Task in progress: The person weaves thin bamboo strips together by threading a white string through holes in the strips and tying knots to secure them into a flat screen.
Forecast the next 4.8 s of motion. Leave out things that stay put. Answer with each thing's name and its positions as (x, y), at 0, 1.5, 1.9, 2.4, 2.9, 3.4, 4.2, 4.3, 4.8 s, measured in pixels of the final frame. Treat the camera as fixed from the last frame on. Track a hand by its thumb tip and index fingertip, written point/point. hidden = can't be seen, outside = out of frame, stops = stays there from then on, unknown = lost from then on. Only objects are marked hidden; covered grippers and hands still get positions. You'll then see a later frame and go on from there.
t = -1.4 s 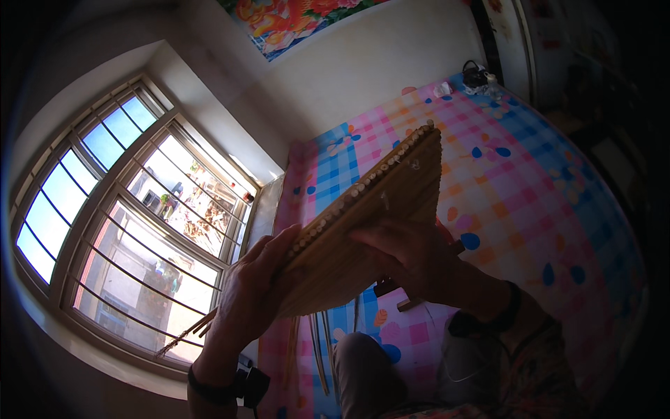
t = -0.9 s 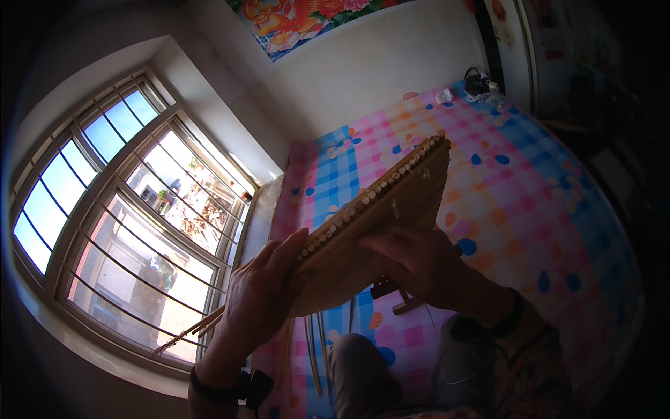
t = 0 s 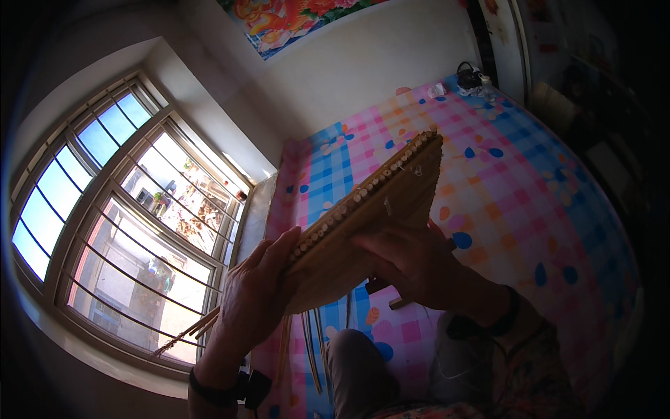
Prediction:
flat bamboo strip screen: (361, 226) (363, 230) (364, 230) (364, 231) (365, 230) (365, 230) (367, 239) (371, 242) (385, 274)
thin white string: (429, 317) (434, 327) (436, 330) (433, 326) (432, 326) (432, 325) (437, 327) (437, 335) (435, 366)
right hand: (366, 268)/(355, 237) (372, 266)/(355, 242) (372, 265)/(359, 243) (373, 262)/(359, 239) (375, 264)/(358, 241) (376, 264)/(360, 241) (393, 275)/(365, 250) (403, 280)/(373, 255) (423, 319)/(405, 306)

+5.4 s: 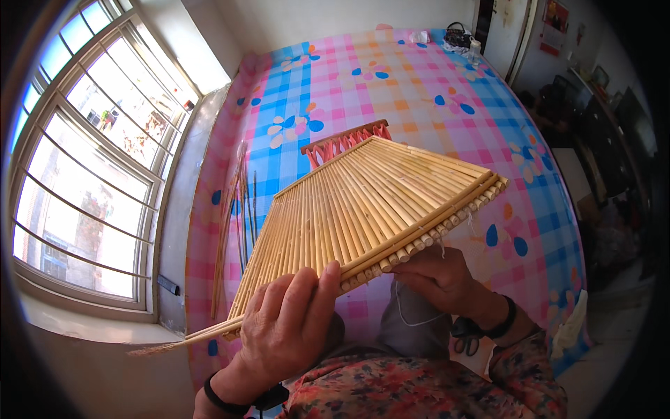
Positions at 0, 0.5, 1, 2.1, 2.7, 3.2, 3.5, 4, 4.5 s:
flat bamboo strip screen: (348, 207) (346, 206) (343, 206) (328, 221) (327, 226) (328, 224) (325, 222) stops
left hand: (317, 297)/(327, 265) (318, 299)/(326, 266) (314, 301)/(323, 264) (313, 308)/(316, 279) (319, 314)/(317, 286) (314, 310)/(312, 281) stops
right hand: (393, 277)/(384, 266) (393, 281)/(389, 271) (388, 277)/(380, 265) (386, 294)/(376, 284) (383, 298)/(371, 291) (381, 295)/(366, 287) (374, 289)/(358, 280) (373, 289)/(357, 280) (368, 293)/(355, 285)

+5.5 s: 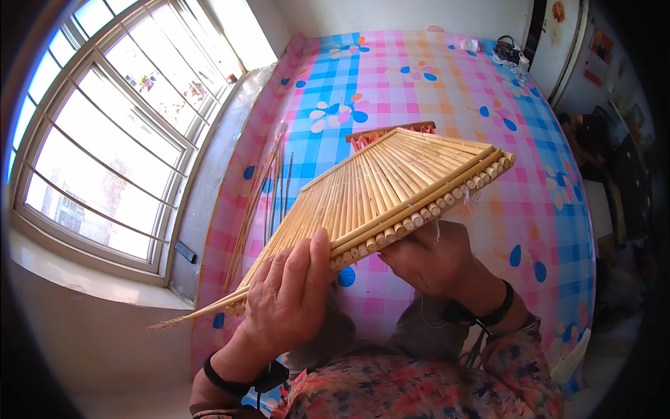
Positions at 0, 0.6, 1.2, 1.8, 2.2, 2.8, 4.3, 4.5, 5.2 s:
flat bamboo strip screen: (364, 191) (377, 190) (446, 192) (427, 197) (421, 194) (428, 196) (433, 242) (432, 257) (432, 263)
thin white string: (423, 314) (439, 349) (432, 304) (428, 325) (421, 322) (426, 323) (439, 306) (435, 309) (440, 328)
left hand: (325, 265)/(318, 229) (326, 252)/(326, 175) (353, 218)/(365, 162) (349, 214)/(346, 161) (340, 219)/(335, 168) (345, 224)/(343, 177) (384, 276)/(392, 234) (392, 290)/(401, 249) (396, 322)/(406, 294)
right hand: (387, 252)/(386, 241) (447, 247)/(470, 252) (482, 273)/(496, 273) (434, 217)/(429, 192) (419, 227)/(407, 198) (424, 239)/(411, 203) (462, 290)/(450, 258) (462, 297)/(449, 271) (449, 322)/(445, 303)

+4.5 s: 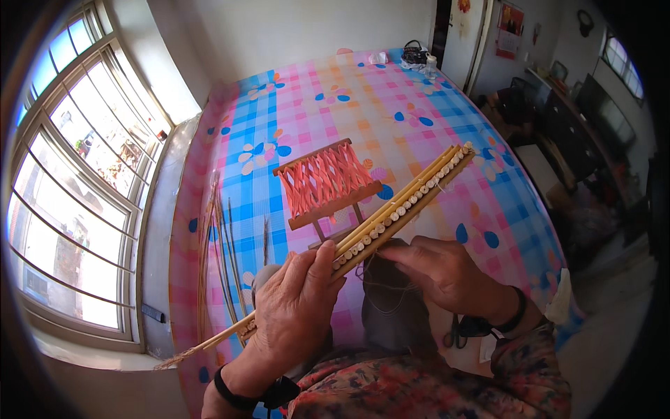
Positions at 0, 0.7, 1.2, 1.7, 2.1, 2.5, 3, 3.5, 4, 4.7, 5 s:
thin white string: (381, 287) (398, 307) (400, 309) (401, 309) (397, 307) (395, 303) (393, 303) (394, 302) (392, 304) (399, 307) (397, 308)
left hand: (336, 283)/(329, 242) (355, 315)/(353, 286) (353, 309)/(358, 275) (356, 306)/(355, 271) (351, 306)/(351, 269) (351, 306)/(349, 272) (349, 303)/(350, 274) (353, 303)/(352, 273) stops
right hand: (403, 270)/(380, 250) (406, 301)/(393, 284) (406, 295)/(397, 281) (407, 290)/(396, 274) (406, 284)/(392, 269) (401, 284)/(388, 269) (399, 286)/(383, 271) (398, 284)/(390, 271) (397, 289)/(390, 277) (406, 286)/(401, 280) (409, 290)/(399, 279)

